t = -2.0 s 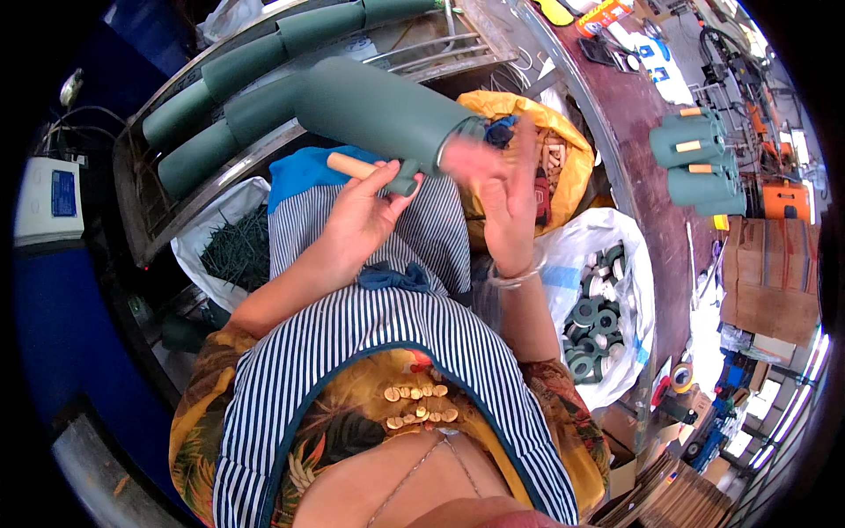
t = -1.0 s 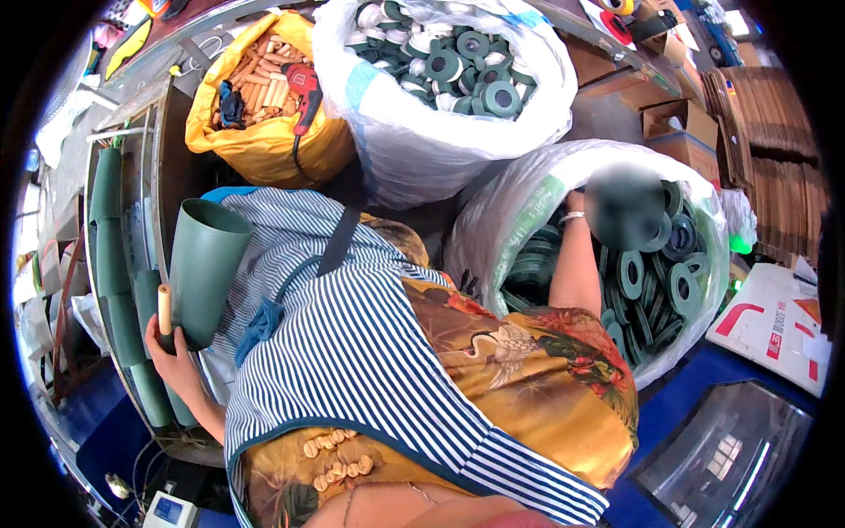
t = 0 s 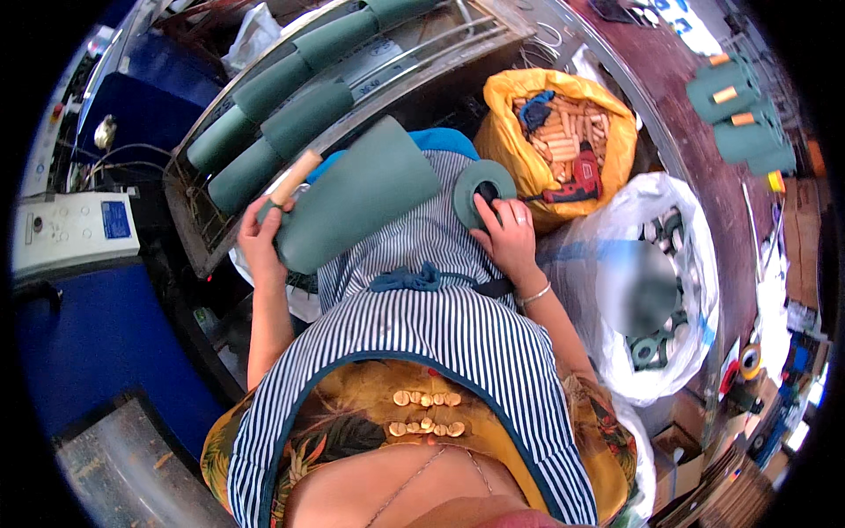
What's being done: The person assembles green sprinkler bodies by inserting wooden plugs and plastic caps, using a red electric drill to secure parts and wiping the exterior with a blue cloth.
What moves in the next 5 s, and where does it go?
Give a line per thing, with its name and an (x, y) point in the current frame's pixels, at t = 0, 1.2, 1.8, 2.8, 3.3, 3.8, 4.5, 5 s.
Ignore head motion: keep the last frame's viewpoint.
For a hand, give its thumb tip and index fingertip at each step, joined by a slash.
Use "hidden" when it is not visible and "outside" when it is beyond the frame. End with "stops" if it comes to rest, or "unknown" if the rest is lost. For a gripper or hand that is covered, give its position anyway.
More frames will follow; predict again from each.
green jug body with wooden handle: (357, 194) (434, 200) (425, 179) (726, 128) (753, 117) stops
green plastic base ring: (483, 194) (551, 188) (508, 173) hidden hidden hidden hidden hidden
green jug body: hidden hidden hidden hidden (286, 325) (286, 325) (328, 331) (340, 201)
left hand: (275, 210)/(272, 195) (348, 124)/(364, 137) (404, 240)/(420, 228) (274, 279)/(272, 278) (342, 373)/(335, 370) (294, 318)/(299, 315) (336, 376)/(337, 362) (310, 236)/(321, 219)
right hand: (476, 233)/(480, 199) (541, 282)/(537, 221) (508, 140)/(478, 149) (728, 130)/(724, 133) (689, 88)/(694, 95) (668, 93)/(671, 94) (415, 167)/(383, 151) (379, 227)/(340, 200)

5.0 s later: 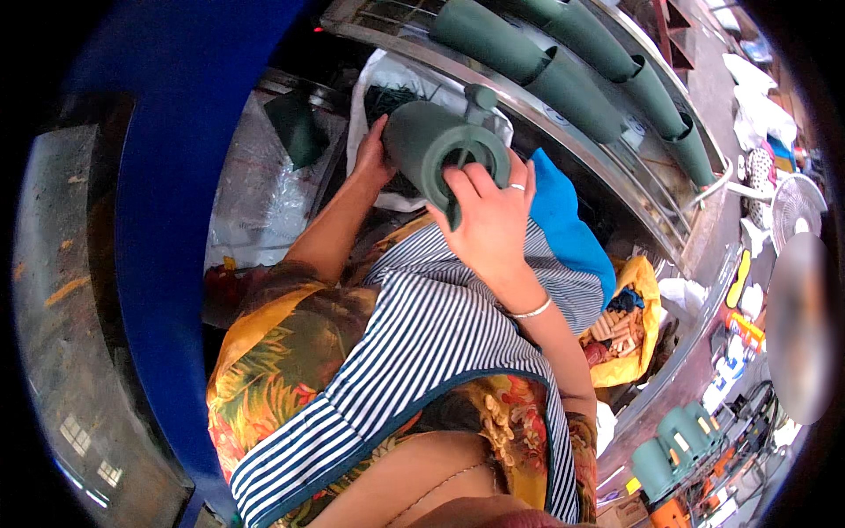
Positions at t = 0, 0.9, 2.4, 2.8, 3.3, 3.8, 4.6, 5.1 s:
green jug body: (442, 152) (620, 144) (670, 201) stops
green jug body: (576, 95) hidden (653, 113) (643, 162) (650, 183) (663, 193) (712, 388) (718, 352)
blue and black cloth: (626, 300) (626, 300) (626, 300) (626, 300) (626, 300) (650, 333) (695, 327) (630, 301)
left hand: (385, 115)/(408, 117) (562, 93)/(554, 74) (654, 83)/(670, 73) (649, 132)/(654, 108) (656, 138)/(666, 118) (656, 153)/(677, 132) (659, 312)/(681, 304) (673, 261)/(670, 252)
right hand: (434, 214)/(446, 164) (631, 222)/(661, 225) (557, 288)/(566, 285) (551, 289)/(558, 288) (615, 310)/(618, 311) (640, 333)/(634, 331) (671, 340)/(696, 325) (661, 328)/(659, 271)

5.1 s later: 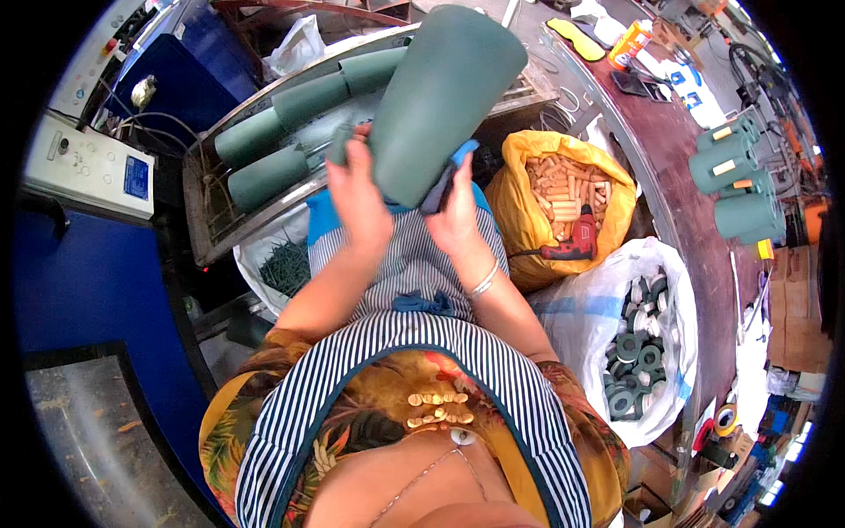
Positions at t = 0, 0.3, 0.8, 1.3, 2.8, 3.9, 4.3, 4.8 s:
green jug body: (442, 99) (413, 175) (439, 198) (430, 222) (433, 243) (424, 251) stops
blue and black cloth: (449, 174) (495, 103) (537, 205) (547, 177) stops
red electric drill: (580, 238) (580, 238) (580, 238) (575, 237) (510, 236) (505, 230) (501, 227) (488, 227)
left hand: (359, 139)/(367, 136) (343, 193)/(360, 193) (377, 218)/(371, 202) (369, 238)/(367, 221) (396, 248)/(386, 235) stops
right hand: (472, 152)/(432, 137) (522, 109)/(488, 88) (554, 184)/(540, 182) (571, 242)/(571, 241) (560, 233)/(532, 250) (550, 224)/(527, 249) (544, 221)/(523, 243) (528, 223)/(512, 245)

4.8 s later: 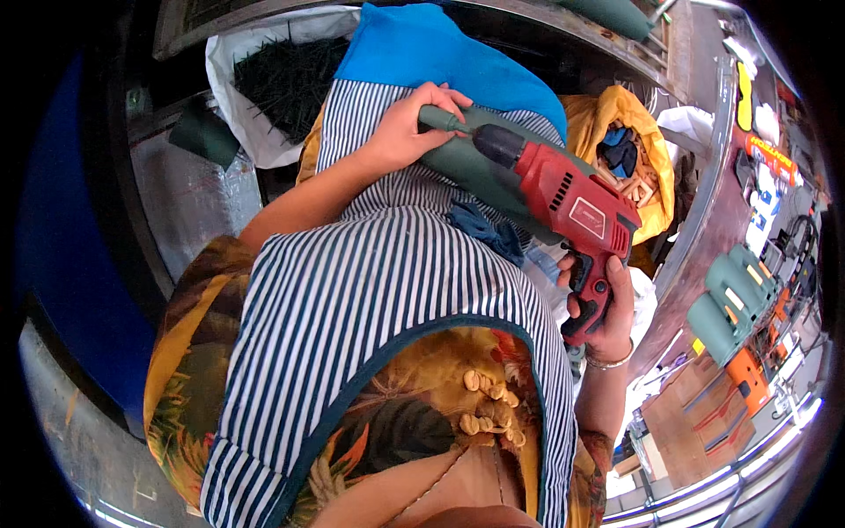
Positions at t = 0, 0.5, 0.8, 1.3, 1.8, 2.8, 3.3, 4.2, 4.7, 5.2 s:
green jug body: (488, 165) (503, 172) (507, 162) (457, 101) (482, 110) (500, 125) (515, 148) (499, 117) (618, 140) (616, 95)
red electric drill: (576, 205) (610, 284) (641, 256) (601, 211) (604, 220) stops
wooden handle plug: hidden hidden hidden hidden hidden hidden (483, 160) (490, 42) (552, 114) (540, 84)
green and white cap: hidden hidden hidden hidden hidden hidden hidden hidden (614, 228) (650, 195)
left hand: (453, 133)/(453, 115) (450, 127)/(454, 111) (456, 115)/(460, 91) (388, 63)/(380, 53) (410, 76)/(402, 56) (391, 59)/(414, 84) (438, 82)/(452, 112) (478, 60)/(477, 39) (568, 115)/(567, 141) (568, 99)/(574, 123)
right hand: (619, 253)/(582, 241) (627, 329)/(602, 300) (615, 263)/(616, 245) (581, 211)/(587, 217) (576, 160)/(574, 171) (647, 207)/(644, 213) (471, 178)/(488, 145) (574, 321)/(575, 328) (636, 267)/(642, 256) (618, 214)/(687, 204)

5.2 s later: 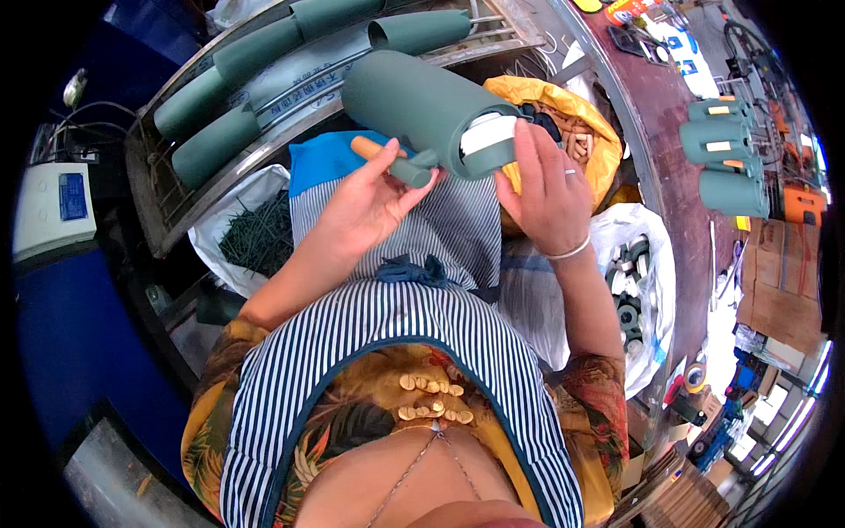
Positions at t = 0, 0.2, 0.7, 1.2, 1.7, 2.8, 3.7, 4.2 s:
green jug body: (420, 108) (422, 105) (411, 95) (412, 100) (412, 76) (361, 144) (458, 244) (463, 194)
wooden handle plug: (370, 149) (373, 145) (371, 140) (371, 143) (356, 137) (314, 127) (357, 167) (470, 184)
green and white cap: (490, 145) (490, 137) (483, 132) (484, 124) (490, 125) hidden hidden hidden
green plastic base ring: hidden hidden hidden hidden hidden (568, 471) (578, 254) (545, 178)
left hand: (390, 142)/(416, 151) (392, 137)/(418, 144) (396, 133)/(421, 139) (395, 129)/(418, 135) (385, 133)/(404, 132) (305, 155)/(306, 135) (313, 200)/(328, 167) (432, 214)/(423, 173)
right hand: (490, 180)/(514, 121) (483, 172)/(508, 107) (473, 171)/(502, 91) (460, 180)/(521, 105) (460, 189)/(533, 137) (568, 464)/(567, 481) (570, 311)/(584, 242) (561, 177)/(540, 159)

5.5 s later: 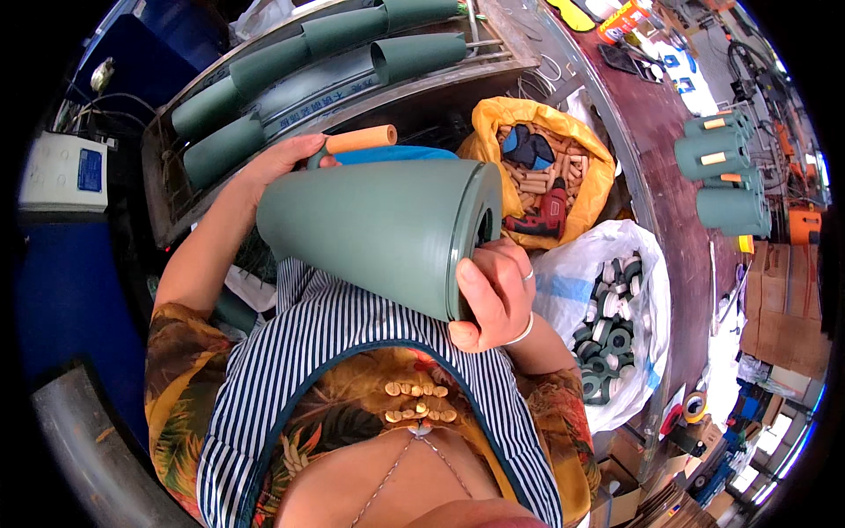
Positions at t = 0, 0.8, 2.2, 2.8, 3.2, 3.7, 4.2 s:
green jug body: (376, 231) (402, 213) (424, 208) (706, 190) (697, 147) (703, 164) (703, 164)
wooden handle plug: (359, 139) (351, 114) (425, 197) (723, 218) (699, 148) (700, 166) (700, 166)
green and white cap: hidden hidden hidden (733, 200) (730, 149) hidden hidden
green plastic base ring: (478, 240) (524, 208) (481, 208) hidden hidden hidden hidden
left hand: (324, 138)/(334, 155) (304, 120)/(324, 114) (377, 224)/(374, 190) (514, 146)/(542, 141) (233, 266)/(230, 257) (268, 332)/(261, 331) (222, 295)/(207, 290)
right hand: (447, 324)/(438, 270) (516, 262)/(528, 191) (499, 181)/(475, 171) (702, 217)/(693, 210) (713, 152)/(705, 155) (655, 138)/(665, 143) (627, 105)/(633, 95)

